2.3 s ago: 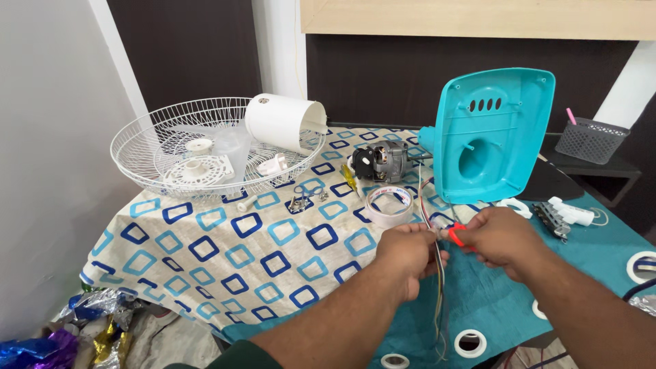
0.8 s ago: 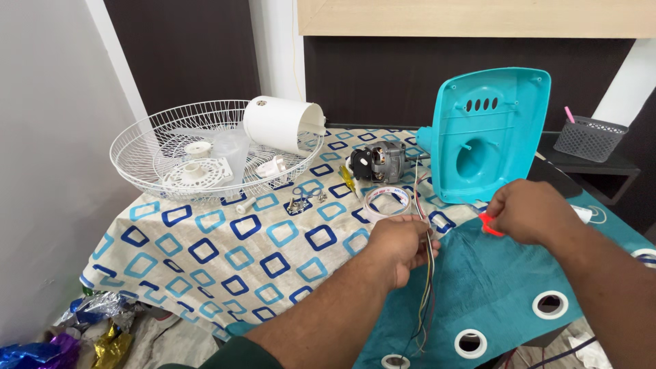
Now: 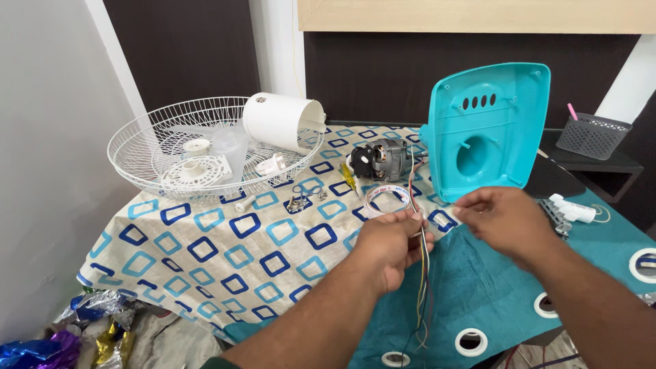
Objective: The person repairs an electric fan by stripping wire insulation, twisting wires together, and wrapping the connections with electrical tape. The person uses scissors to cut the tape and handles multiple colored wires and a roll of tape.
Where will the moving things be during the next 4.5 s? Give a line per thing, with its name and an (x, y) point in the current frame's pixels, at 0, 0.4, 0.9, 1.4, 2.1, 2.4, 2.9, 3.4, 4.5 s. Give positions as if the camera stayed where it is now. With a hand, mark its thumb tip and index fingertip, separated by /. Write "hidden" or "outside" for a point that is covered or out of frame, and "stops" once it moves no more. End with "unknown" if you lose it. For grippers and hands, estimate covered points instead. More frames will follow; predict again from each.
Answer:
bundle of colored wires: (423, 243) (413, 237) (410, 236) (414, 236) (414, 234) (413, 233) (414, 232) stops
left hand: (421, 216)/(425, 218) (413, 214)/(408, 206) (415, 215)/(400, 203) (420, 212)/(401, 203) (407, 193)/(414, 203) (410, 194)/(410, 208) (405, 190)/(407, 206) (405, 193)/(409, 208) (377, 179)/(392, 193)
right hand: (455, 213)/(455, 211) (433, 206)/(419, 217) (426, 208)/(412, 218) (424, 204)/(413, 210) (418, 211)/(404, 221) (419, 209)/(404, 223) (426, 204)/(400, 227) (413, 205)/(403, 223) (409, 217)/(401, 234)

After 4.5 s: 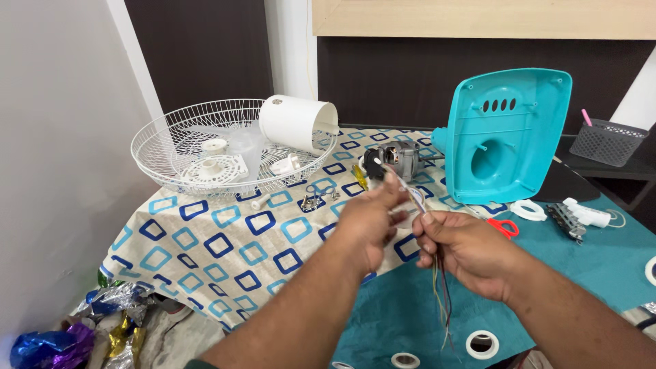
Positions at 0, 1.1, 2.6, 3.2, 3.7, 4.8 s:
bundle of colored wires: (433, 236) (413, 245) (417, 226) (417, 227) (417, 227) (413, 245)
left hand: (393, 178)/(407, 193) (411, 218)/(421, 224) (421, 228)/(420, 223) (422, 227)/(421, 223) (419, 224)/(422, 225) (413, 226)/(419, 234)
right hand: (424, 216)/(415, 233) (429, 246)/(414, 267) (446, 226)/(433, 224) (441, 226)/(430, 230) (451, 214)/(432, 230) (433, 204)/(427, 211)

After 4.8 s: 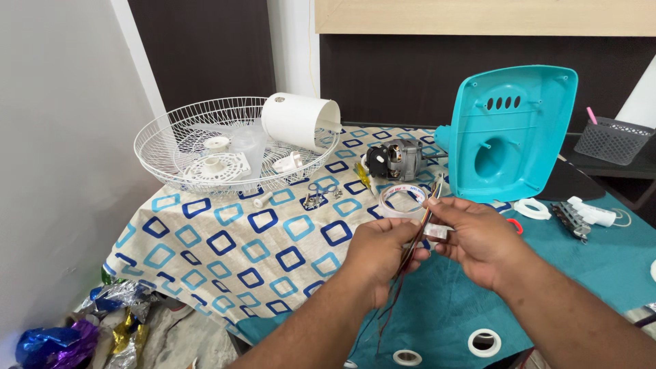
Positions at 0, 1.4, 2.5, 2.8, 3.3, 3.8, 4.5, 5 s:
bundle of colored wires: (415, 241) (410, 223) (416, 222) (419, 224) (416, 221) (413, 220) (416, 219) (418, 217)
left hand: (414, 222)/(421, 230) (410, 224)/(416, 226) (412, 227)/(414, 228) (418, 219)/(418, 235) (408, 209)/(410, 227) (407, 213)/(416, 233) (417, 213)/(425, 230) (418, 221)/(418, 235)
right hand: (435, 200)/(429, 208) (441, 203)/(425, 214) (426, 217)/(414, 219) (427, 217)/(415, 220) (422, 212)/(408, 215) (419, 213)/(413, 219) (422, 211)/(417, 208) (424, 214)/(418, 218)

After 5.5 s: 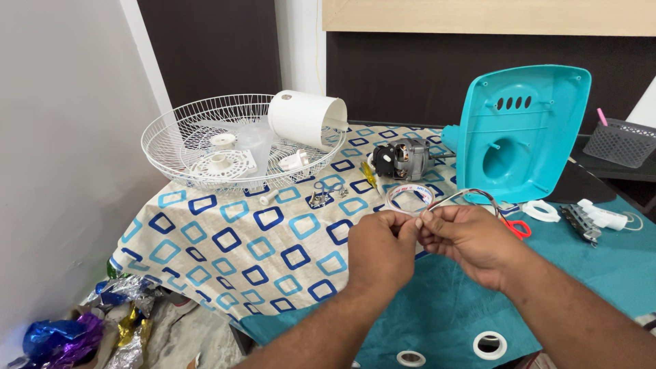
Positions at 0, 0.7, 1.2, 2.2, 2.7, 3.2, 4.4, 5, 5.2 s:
bundle of colored wires: (422, 215) (419, 233) (415, 228) (424, 231) (429, 227) (426, 224) (421, 216) (426, 223) (424, 227)
left hand: (417, 220)/(417, 226) (426, 220)/(430, 236) (413, 208)/(416, 216) (416, 207)/(414, 223) (419, 206)/(423, 222) (416, 212)/(415, 223) (416, 208)/(418, 217) (421, 216)/(423, 225) (416, 213)/(421, 220)
right hand: (427, 215)/(420, 226) (421, 253)/(418, 255) (416, 237)/(414, 243) (417, 227)/(416, 224) (426, 221)/(423, 219) (424, 226)/(420, 219) (421, 220)/(418, 217) (424, 223)/(421, 231) (432, 214)/(416, 226)

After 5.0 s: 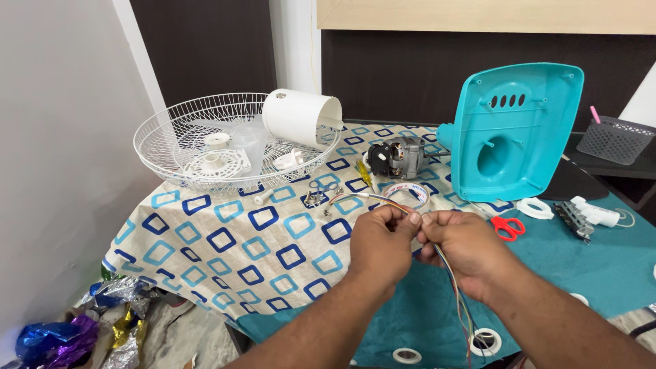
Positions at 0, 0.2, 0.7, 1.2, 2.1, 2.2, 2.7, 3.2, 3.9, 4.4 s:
bundle of colored wires: (421, 222) (420, 226) (427, 220) (424, 229) (431, 234) (431, 234) (436, 229) (426, 233) (417, 235) (360, 219)
left hand: (417, 215)/(419, 224) (412, 212)/(417, 219) (423, 210)/(429, 218) (421, 211)/(427, 223) (432, 223)/(437, 231) (431, 221)/(437, 231) (442, 222)/(444, 230) (405, 187)/(374, 170) (417, 224)/(421, 241) (358, 206)/(371, 216)
right hand: (420, 222)/(417, 230) (427, 213)/(412, 225) (432, 218)/(423, 223) (442, 225)/(426, 233) (446, 229)/(433, 240) (445, 228)/(429, 238) (442, 238)/(427, 231) (435, 244)/(430, 244) (420, 231)/(410, 236) (411, 232)/(414, 195)

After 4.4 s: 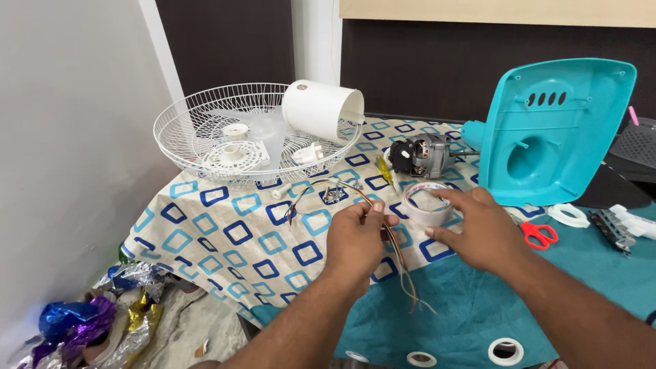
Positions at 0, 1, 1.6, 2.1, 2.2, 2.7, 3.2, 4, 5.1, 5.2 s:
bundle of colored wires: (381, 218) (408, 233) (384, 230) (403, 235) (404, 235) (392, 234) (392, 234) (403, 229) (396, 228) (385, 224)
roll of white tape: (426, 205) (448, 202) (471, 217) (468, 219) (464, 219) (450, 204) (450, 205) (457, 211) (446, 212) (434, 207)
left hand: (381, 205)/(393, 216) (438, 196)/(441, 200) (424, 220)/(415, 209) (442, 218)/(432, 204) (437, 218)/(438, 208) (412, 204)/(419, 200) (424, 208)/(427, 197) (434, 212)/(444, 194) (443, 210)/(434, 195) (423, 207)/(416, 195)
right hand: (433, 234)/(437, 195) (460, 238)/(457, 214) (496, 206)/(484, 187) (464, 228)/(460, 199) (461, 231)/(457, 201) (465, 214)/(458, 181) (469, 209)/(456, 186) (475, 206)/(453, 198) (470, 207)/(455, 182) (482, 203)/(470, 180)

